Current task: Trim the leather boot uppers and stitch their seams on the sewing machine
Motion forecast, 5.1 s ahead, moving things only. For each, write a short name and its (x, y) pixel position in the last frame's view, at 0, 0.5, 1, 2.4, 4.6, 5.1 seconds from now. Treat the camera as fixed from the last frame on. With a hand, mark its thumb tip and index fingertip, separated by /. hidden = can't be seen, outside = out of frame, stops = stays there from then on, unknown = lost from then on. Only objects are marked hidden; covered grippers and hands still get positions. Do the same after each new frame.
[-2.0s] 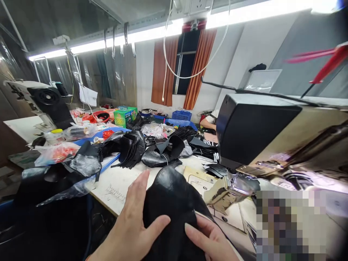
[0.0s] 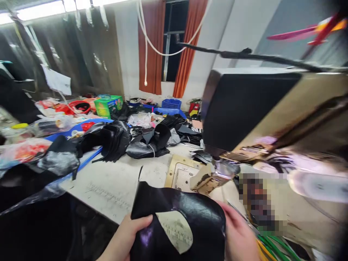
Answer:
dark brown leather boot upper with black lining: (177, 214) (159, 211) (155, 208) (161, 208) (160, 213) (144, 176)
small blue thread snips: hidden (166, 228) (162, 218) (170, 229) hidden (254, 237)
left hand: (157, 214)/(157, 208) (155, 214)/(157, 213) (155, 212)/(155, 203) (157, 213)/(155, 203) (162, 216)/(163, 209) (136, 213)/(144, 213)

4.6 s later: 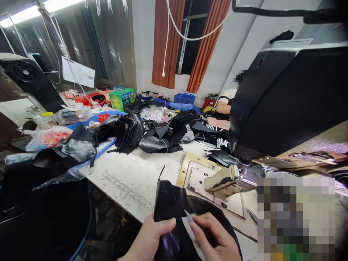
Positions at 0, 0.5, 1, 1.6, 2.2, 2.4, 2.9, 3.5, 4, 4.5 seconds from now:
dark brown leather boot upper with black lining: (177, 214) (163, 174) (154, 203) (160, 210) (163, 197) (163, 195) (163, 195) (160, 205) (159, 203) (162, 205)
small blue thread snips: hidden (285, 259) (239, 242) (191, 224) (273, 241) (275, 242) (231, 225) (181, 217) (169, 218) (183, 223)
left hand: (180, 218)/(180, 209) (155, 211)/(164, 213) (133, 244)/(158, 234) (154, 248)/(156, 231) (157, 216)/(171, 221) (159, 218)/(169, 223) (160, 224)/(166, 223) (164, 238)/(175, 233) (168, 246)/(176, 237) (166, 244)/(174, 236)

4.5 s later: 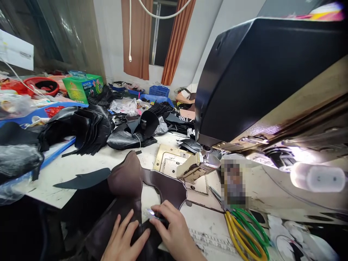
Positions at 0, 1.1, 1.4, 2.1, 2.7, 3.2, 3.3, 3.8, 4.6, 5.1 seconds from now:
small blue thread snips: (156, 215) (145, 220) (142, 220) (147, 222) (148, 224) (147, 220) (146, 220) (146, 222) (149, 220) (152, 219)
left hand: (140, 241)/(148, 230) (134, 241)/(146, 230) (133, 241)/(147, 229) (131, 225)/(136, 229) (141, 222)/(142, 226) (139, 214)/(137, 222) (139, 214)/(136, 222) (139, 215)/(137, 222) (138, 221)/(133, 229) (142, 225)/(138, 225)
right hand: (154, 219)/(150, 210) (151, 219)/(147, 221) (147, 218)/(143, 220) (150, 219)/(145, 221) (147, 226)/(143, 221) (150, 219)/(146, 221) (150, 219)/(146, 221) (150, 220)/(145, 223) (147, 222)/(145, 219) (149, 222)/(148, 225)

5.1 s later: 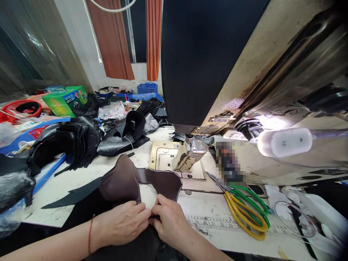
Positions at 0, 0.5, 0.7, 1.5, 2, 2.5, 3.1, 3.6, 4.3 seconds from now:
dark brown leather boot upper with black lining: (135, 203) (135, 204) (135, 204) (134, 211) (134, 211) (134, 208) (134, 213) outside (170, 208)
small blue thread snips: (153, 215) (149, 218) (149, 216) (147, 219) (146, 219) (148, 219) (211, 204) (211, 204) hidden
left hand: (145, 224)/(141, 225) (141, 220)/(138, 223) (140, 219)/(138, 222) outside/(139, 235) outside/(143, 228) outside/(146, 228) outside/(145, 229) (102, 246)/(105, 258) (184, 197)/(168, 168)
right hand: (152, 219)/(152, 222) (150, 218)/(148, 218) (149, 217)/(148, 217) (150, 217)/(149, 221) (150, 217)/(149, 222) (152, 218)/(151, 224) (173, 246)/(153, 219) outside (189, 216)/(182, 203)

